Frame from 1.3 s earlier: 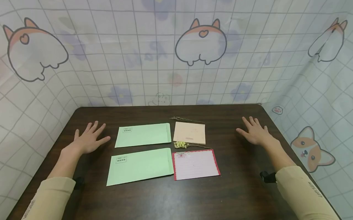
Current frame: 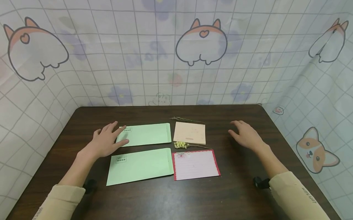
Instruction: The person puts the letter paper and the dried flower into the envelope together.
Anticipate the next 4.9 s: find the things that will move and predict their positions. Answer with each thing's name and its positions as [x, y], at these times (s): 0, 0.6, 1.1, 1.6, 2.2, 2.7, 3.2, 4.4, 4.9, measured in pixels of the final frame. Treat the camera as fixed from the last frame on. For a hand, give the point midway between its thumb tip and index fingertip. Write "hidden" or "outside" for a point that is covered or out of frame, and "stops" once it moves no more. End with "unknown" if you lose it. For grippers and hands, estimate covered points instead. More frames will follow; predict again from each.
left hand: [129, 133] [141, 139] [151, 147] [159, 155] [160, 161] [158, 162] [158, 162] [157, 162] [154, 162]
right hand: [227, 126] [216, 129] [207, 133] [199, 139] [189, 145] [179, 152] [172, 155] [168, 158] [167, 158]

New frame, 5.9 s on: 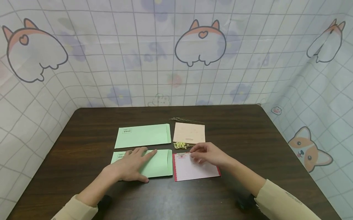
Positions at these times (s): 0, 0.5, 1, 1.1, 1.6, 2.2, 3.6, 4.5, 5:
pink letter paper with red border: [196, 166] [196, 166] [196, 166] [196, 166] [196, 166] [197, 166] [195, 162] [196, 158] [193, 158]
right hand: [190, 153] [201, 150] [207, 148] [208, 148] [209, 151] [209, 152] [208, 147] [211, 145] [208, 146]

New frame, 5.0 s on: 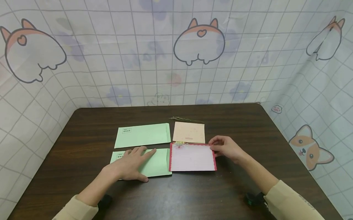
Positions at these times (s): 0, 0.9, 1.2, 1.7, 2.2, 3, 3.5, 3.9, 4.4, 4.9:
pink letter paper with red border: [192, 157] [190, 161] [187, 162] [184, 161] [183, 161] [181, 161] [179, 161] [178, 161] [177, 161] [175, 161]
right hand: [207, 145] [203, 149] [202, 148] [200, 147] [199, 147] [196, 147] [194, 148] [191, 148] [187, 148] [183, 149]

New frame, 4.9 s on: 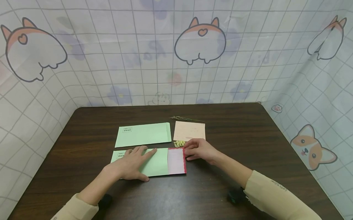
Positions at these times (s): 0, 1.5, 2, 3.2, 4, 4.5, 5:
right hand: [183, 148] [174, 150] [172, 149] [170, 150] [181, 150] [187, 148] [194, 146]

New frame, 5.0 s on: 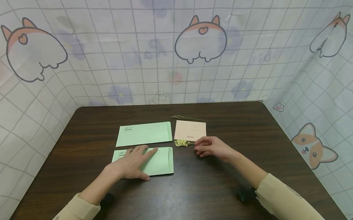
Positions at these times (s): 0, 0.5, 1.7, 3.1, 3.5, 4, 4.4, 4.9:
right hand: [195, 145] [200, 143] [205, 143] [206, 145] stops

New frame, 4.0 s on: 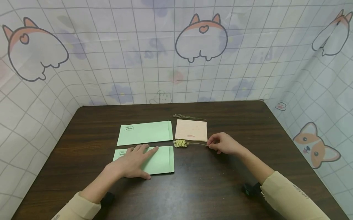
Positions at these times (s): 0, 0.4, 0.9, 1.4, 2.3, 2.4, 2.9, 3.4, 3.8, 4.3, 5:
yellow dried flower: [185, 144] [185, 145] [184, 146] [184, 148] [180, 151] [179, 151] [175, 152] stops
right hand: [207, 144] [207, 145] [207, 146] [207, 147] [201, 149] [200, 149] [195, 149] stops

